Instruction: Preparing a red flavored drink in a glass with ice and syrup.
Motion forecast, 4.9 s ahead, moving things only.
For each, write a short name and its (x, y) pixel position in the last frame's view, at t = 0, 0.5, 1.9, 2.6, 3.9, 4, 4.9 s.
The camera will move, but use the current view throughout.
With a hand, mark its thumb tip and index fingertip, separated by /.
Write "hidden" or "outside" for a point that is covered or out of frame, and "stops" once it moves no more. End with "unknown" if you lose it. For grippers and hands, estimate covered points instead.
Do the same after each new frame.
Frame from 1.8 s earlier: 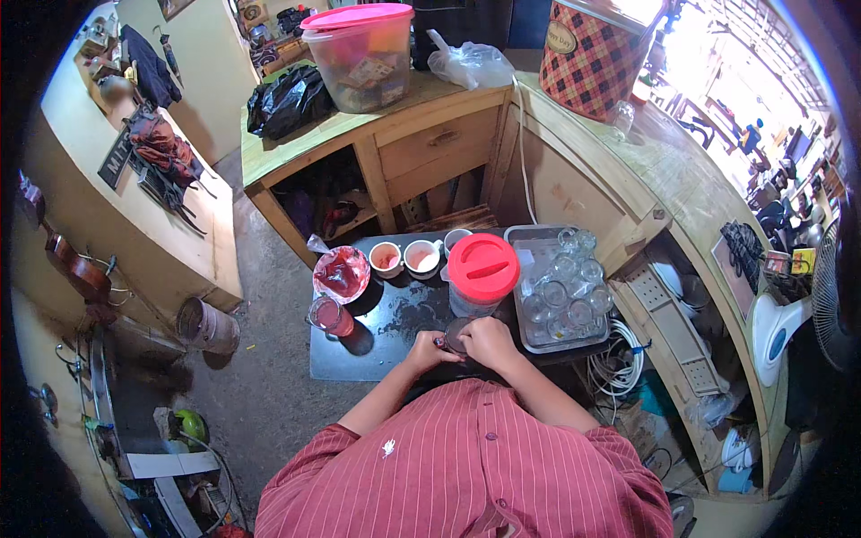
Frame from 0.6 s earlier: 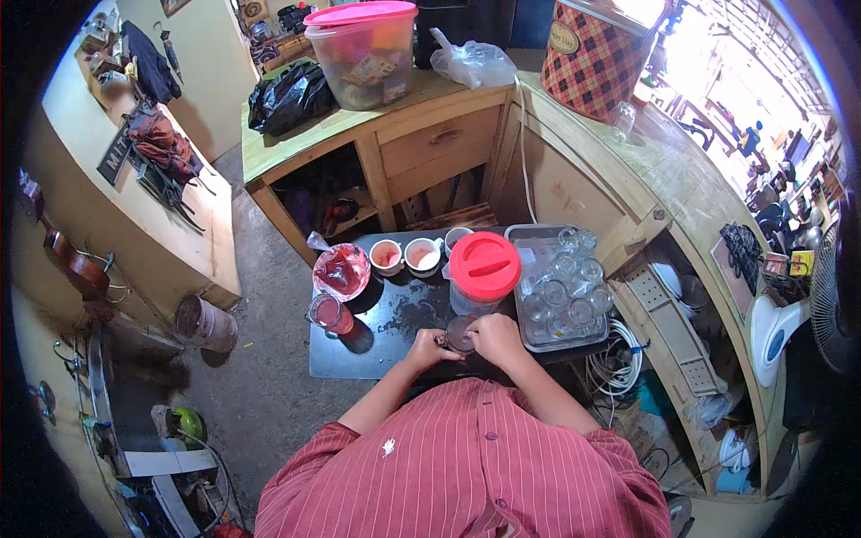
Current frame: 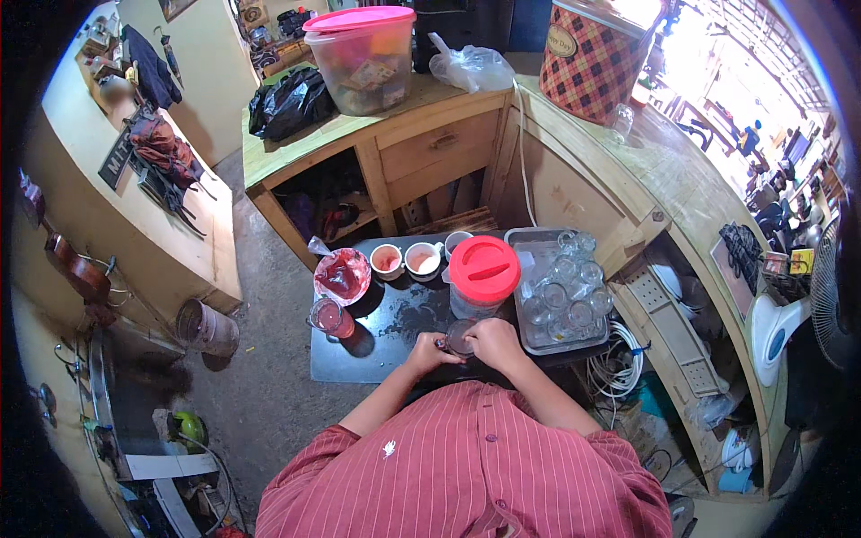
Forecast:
glass mug of brownish drink: (460, 338) (463, 339) (457, 340) (455, 339) (459, 340) (460, 340) (439, 343)
metal spoon: (467, 336) (475, 329) (460, 333) (462, 336) (465, 333) (467, 330) (433, 336)
left hand: (463, 362)/(454, 350) (462, 361)/(452, 349) (462, 360)/(449, 351) (459, 360)/(446, 352) (462, 361)/(450, 351) (461, 361)/(448, 351) (443, 357)/(433, 346)
right hand: (469, 334)/(469, 331) (486, 330)/(484, 327) (465, 339)/(467, 336) (463, 336)/(465, 334) (469, 333)/(470, 331) (473, 327)/(472, 326) (437, 331)/(434, 331)

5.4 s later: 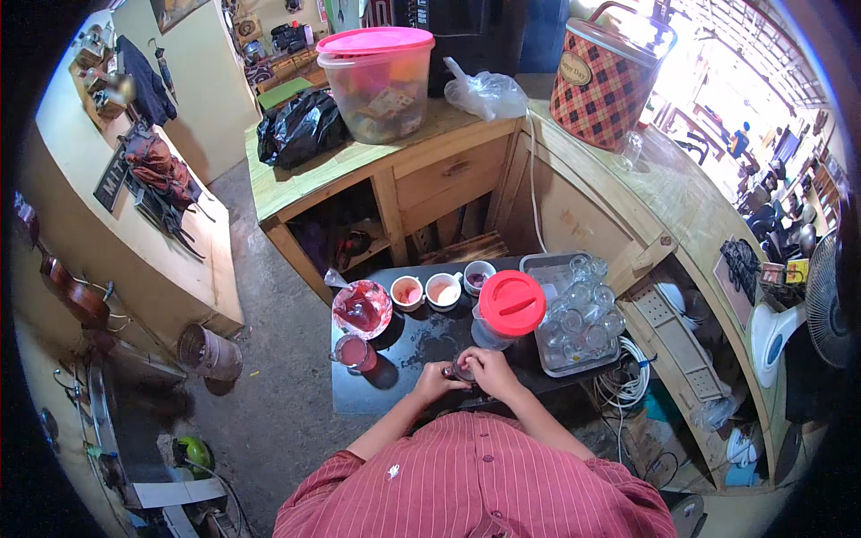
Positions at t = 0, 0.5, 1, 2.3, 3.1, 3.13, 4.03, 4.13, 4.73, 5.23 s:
left hand: (469, 385)/(458, 375) (467, 386)/(451, 371) (454, 382)/(444, 343) (474, 385)/(474, 347) stops

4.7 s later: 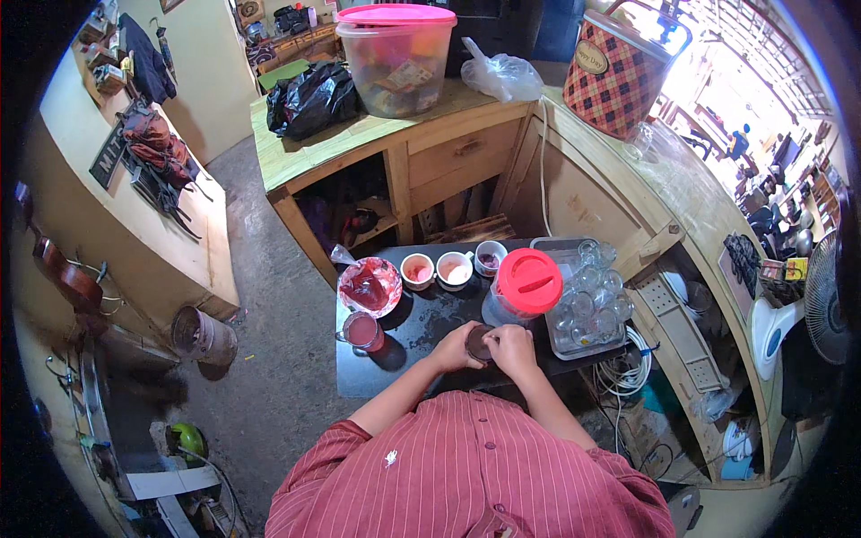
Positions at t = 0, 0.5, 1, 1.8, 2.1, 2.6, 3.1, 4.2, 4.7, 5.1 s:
left hand: (483, 366)/(484, 328) (483, 365)/(483, 328) (483, 365)/(483, 328) (483, 365)/(483, 327) (484, 366)/(483, 328) (484, 365)/(484, 329) (484, 365)/(483, 328) (486, 364)/(472, 316) (476, 364)/(459, 346) (473, 360)/(459, 355)

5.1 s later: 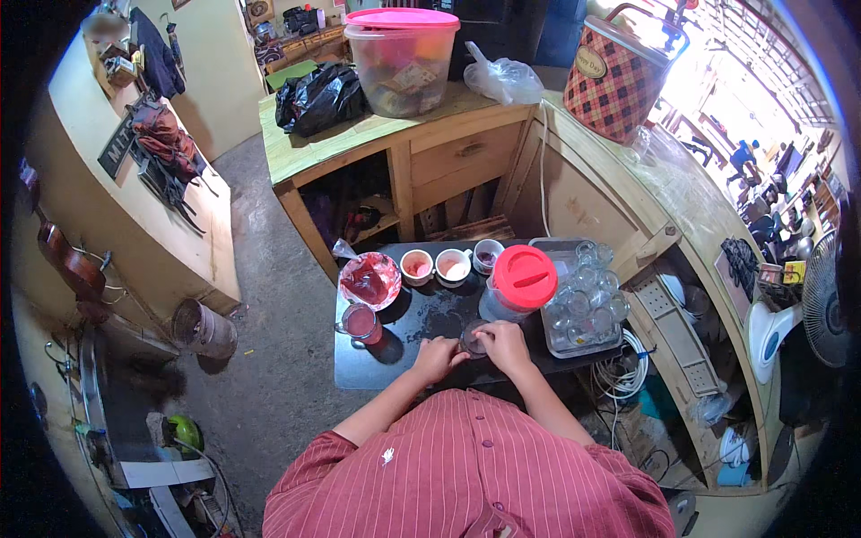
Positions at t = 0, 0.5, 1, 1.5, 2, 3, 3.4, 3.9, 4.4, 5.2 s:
glass mug of brownish drink: (474, 340) (474, 340) (474, 340) (458, 331) (446, 325) (361, 359) stops
metal spoon: (476, 335) (476, 332) (477, 328) (476, 318) (477, 318) (458, 311) (477, 316) (577, 342) (618, 352) (633, 356)
empty clear glass mug: (587, 252) (587, 252) (587, 252) (587, 252) (587, 252) (587, 252) (587, 252) (587, 252) (587, 252) (610, 238)
left hand: (469, 356)/(455, 351) (469, 356)/(455, 352) (469, 356)/(454, 353) (451, 348)/(438, 348) (440, 342)/(428, 341) (354, 376)/(347, 369) (334, 366)/(324, 345) (458, 310)/(459, 304) (617, 283)/(612, 252) (609, 250)/(599, 225)
right hand: (484, 334)/(482, 331) (483, 333)/(482, 330) (481, 331)/(480, 328) (500, 325)/(496, 318) (506, 337)/(504, 329) (503, 314)/(495, 311) (521, 320)/(512, 316) (582, 348)/(580, 339) (610, 365)/(609, 352) (630, 360)/(633, 354)

